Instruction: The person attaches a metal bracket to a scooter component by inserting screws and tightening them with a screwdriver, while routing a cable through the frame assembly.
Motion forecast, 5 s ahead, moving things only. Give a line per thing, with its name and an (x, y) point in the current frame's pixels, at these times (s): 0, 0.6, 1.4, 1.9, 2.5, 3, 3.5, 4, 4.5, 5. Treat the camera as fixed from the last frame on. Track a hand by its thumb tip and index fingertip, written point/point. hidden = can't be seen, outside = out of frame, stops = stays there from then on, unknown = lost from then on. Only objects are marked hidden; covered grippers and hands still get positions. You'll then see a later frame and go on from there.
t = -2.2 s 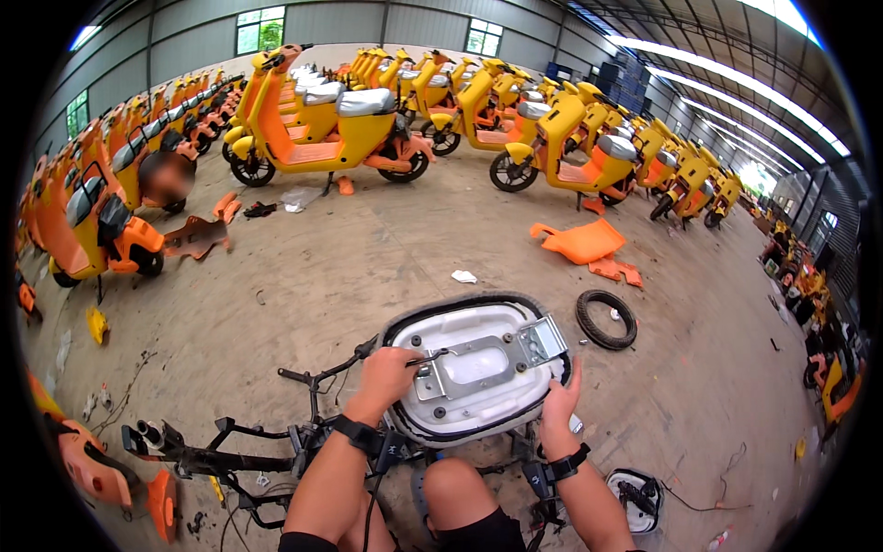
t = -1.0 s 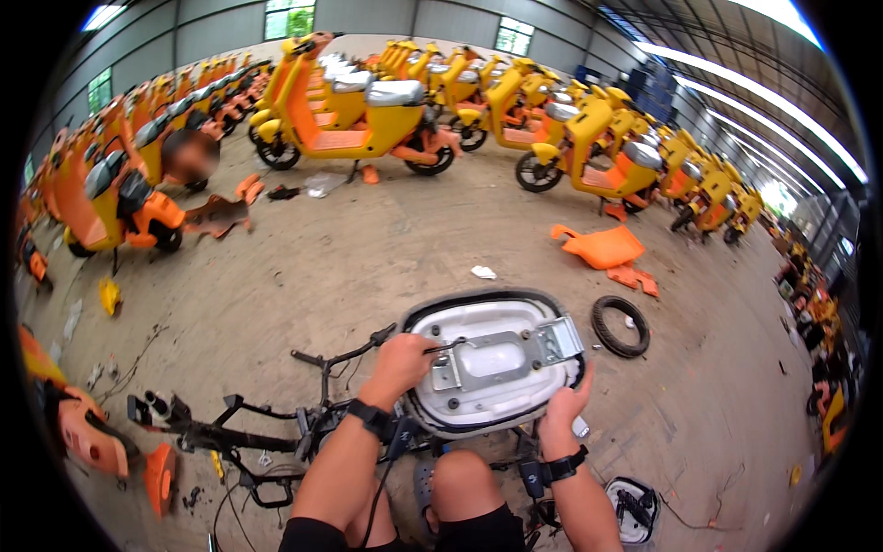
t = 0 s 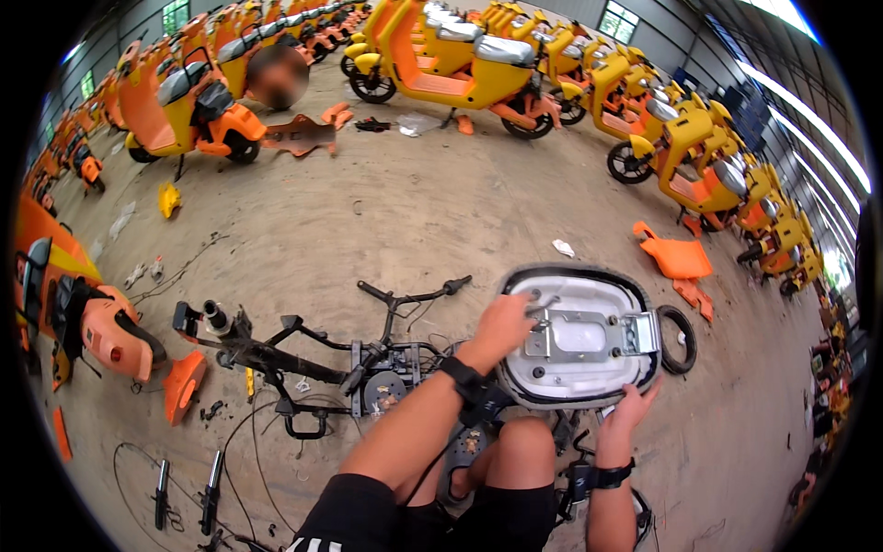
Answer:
small dark metal wrench: (537, 309) (523, 322) (522, 336) (521, 317) (518, 309) (521, 335) (521, 308) (525, 313) (524, 315) (525, 327)
left hand: (531, 315)/(530, 307) (522, 317)/(500, 320) (527, 340)/(516, 346) (521, 312)/(497, 314) (516, 305)/(485, 302) (526, 345)/(513, 353) (522, 301)/(499, 308) (525, 311)/(492, 314) (521, 312)/(491, 308) (531, 333)/(517, 331)
right hand: (627, 389)/(658, 373) (577, 405)/(559, 415) (571, 400)/(557, 413) (570, 401)/(556, 413) stops

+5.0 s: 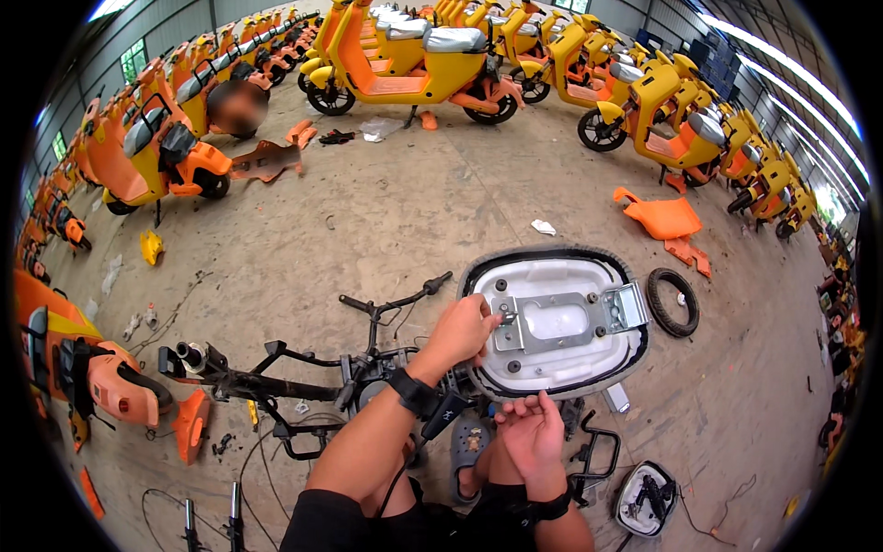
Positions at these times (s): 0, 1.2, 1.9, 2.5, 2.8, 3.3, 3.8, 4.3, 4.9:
small dark metal wrench: (495, 320) (498, 305) (501, 304) (504, 304) (502, 302) (484, 303) (487, 299) (511, 303) (518, 297)
left hand: (502, 325)/(489, 325) (498, 312)/(501, 303) (501, 310)/(499, 303) (505, 310)/(501, 301) (507, 309)/(499, 302) (485, 312)/(492, 301) (487, 308)/(490, 300) (508, 309)/(508, 300) (511, 304)/(509, 297)
right hand: (547, 392)/(531, 406) (540, 394)/(524, 409) (538, 392)/(524, 407) (538, 393)/(523, 406) (537, 393)/(522, 406) (532, 394)/(516, 404) (525, 393)/(509, 404) (544, 393)/(530, 406) (691, 522)/(692, 525)

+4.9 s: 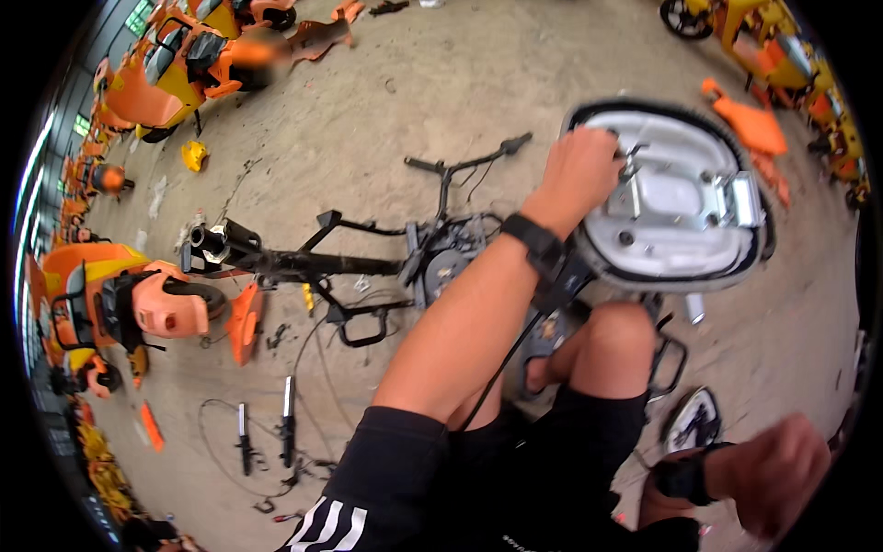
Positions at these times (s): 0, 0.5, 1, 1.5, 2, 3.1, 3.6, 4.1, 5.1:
small dark metal wrench: (625, 155) (620, 154) (612, 160) (607, 155) (608, 157) (607, 156) (602, 151) (575, 129) (583, 150)
left hand: (616, 162)/(613, 154) (613, 161)/(613, 152) (615, 164)/(611, 154) (608, 164)/(601, 152) (613, 165)/(604, 155) (612, 163)/(605, 153) (612, 165)/(598, 154) (582, 148)/(576, 139) (591, 164)/(595, 152)

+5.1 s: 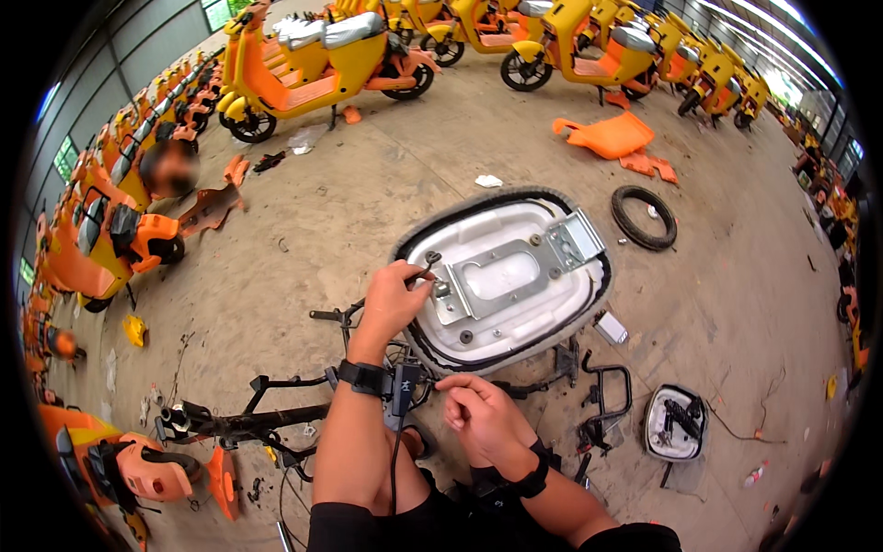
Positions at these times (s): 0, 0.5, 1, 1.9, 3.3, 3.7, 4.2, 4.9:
small dark metal wrench: (418, 276) (435, 274) (432, 269) (425, 265) (412, 264) (448, 333) (447, 349) (409, 364)
small metal nut: hidden hidden hidden hidden hidden (480, 362) (488, 364) (594, 441)
left hand: (427, 286)/(429, 273) (440, 281)/(439, 257) (434, 274)/(431, 256) (440, 279)/(433, 263) (436, 268)/(424, 255) (473, 358)/(478, 342) (473, 382)/(470, 364) (440, 379)/(436, 367)
right hand: (453, 391)/(439, 386) (461, 388)/(447, 383) (464, 387)/(449, 383) (461, 388)/(447, 384) (466, 384)/(453, 382) (492, 375)/(462, 373) (498, 368)/(481, 364) (599, 442)/(597, 440)

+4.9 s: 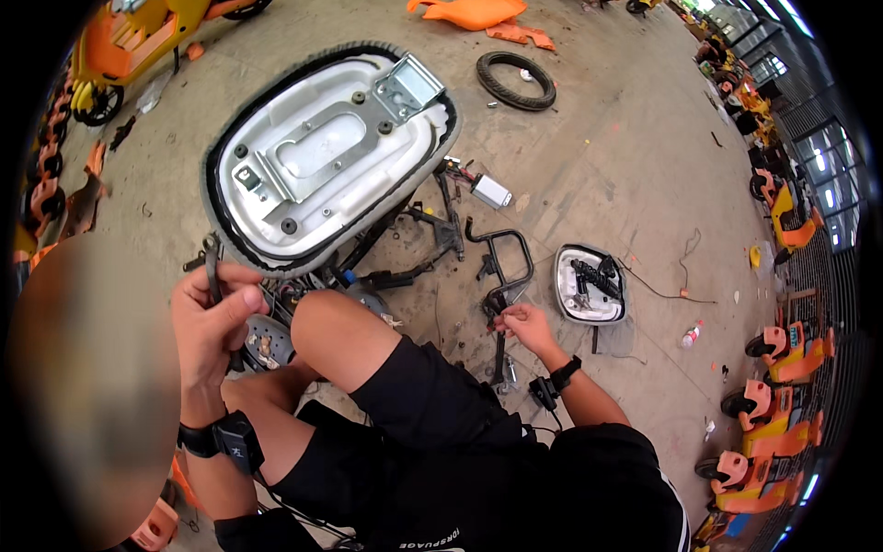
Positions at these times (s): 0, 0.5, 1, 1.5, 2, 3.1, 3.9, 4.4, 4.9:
small dark metal wrench: (214, 284) (185, 331) (187, 343) (190, 334) (189, 329) (185, 323) (186, 324) (186, 322) (207, 293)
left hand: (250, 290)/(248, 278) (211, 321)/(208, 310) (214, 339)/(207, 323) (223, 341)/(215, 331) (216, 339)/(207, 328) (211, 329)/(203, 322) (214, 330)/(205, 322) (217, 330)/(207, 323) (227, 294)/(227, 273)
right hand: (505, 316)/(503, 314) (476, 348)/(481, 343) (464, 348)/(465, 347) (465, 331)/(469, 326) (462, 329)/(466, 327) (459, 331)/(465, 328) (459, 332)/(464, 327) (459, 331)/(465, 327) (471, 337)/(478, 325)

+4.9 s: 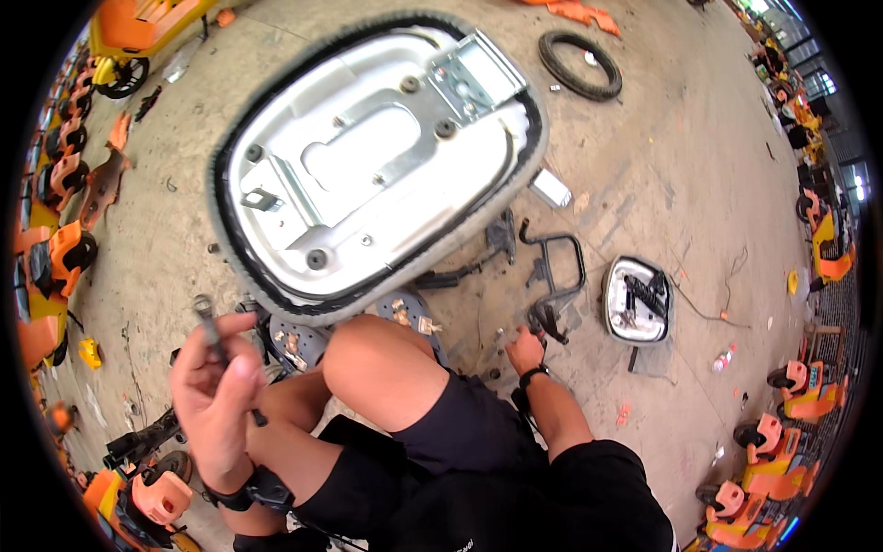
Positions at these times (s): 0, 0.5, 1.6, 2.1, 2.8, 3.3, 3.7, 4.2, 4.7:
small dark metal wrench: (221, 352) (331, 329) hidden hidden (352, 360) (351, 368) (347, 377) (441, 373) (497, 241)
left hand: (245, 358)/(244, 320) (344, 345)/(367, 324) (370, 325)/(355, 312) (320, 252)/(325, 259) unknown
right hand: (511, 342)/(519, 330) (526, 331)/(527, 330) (398, 334)/(390, 351) (329, 359)/(332, 355) (347, 372)/(338, 380) (349, 386)/(337, 394) (341, 389)/(326, 393) (440, 404)/(402, 378) (488, 254)/(469, 226)

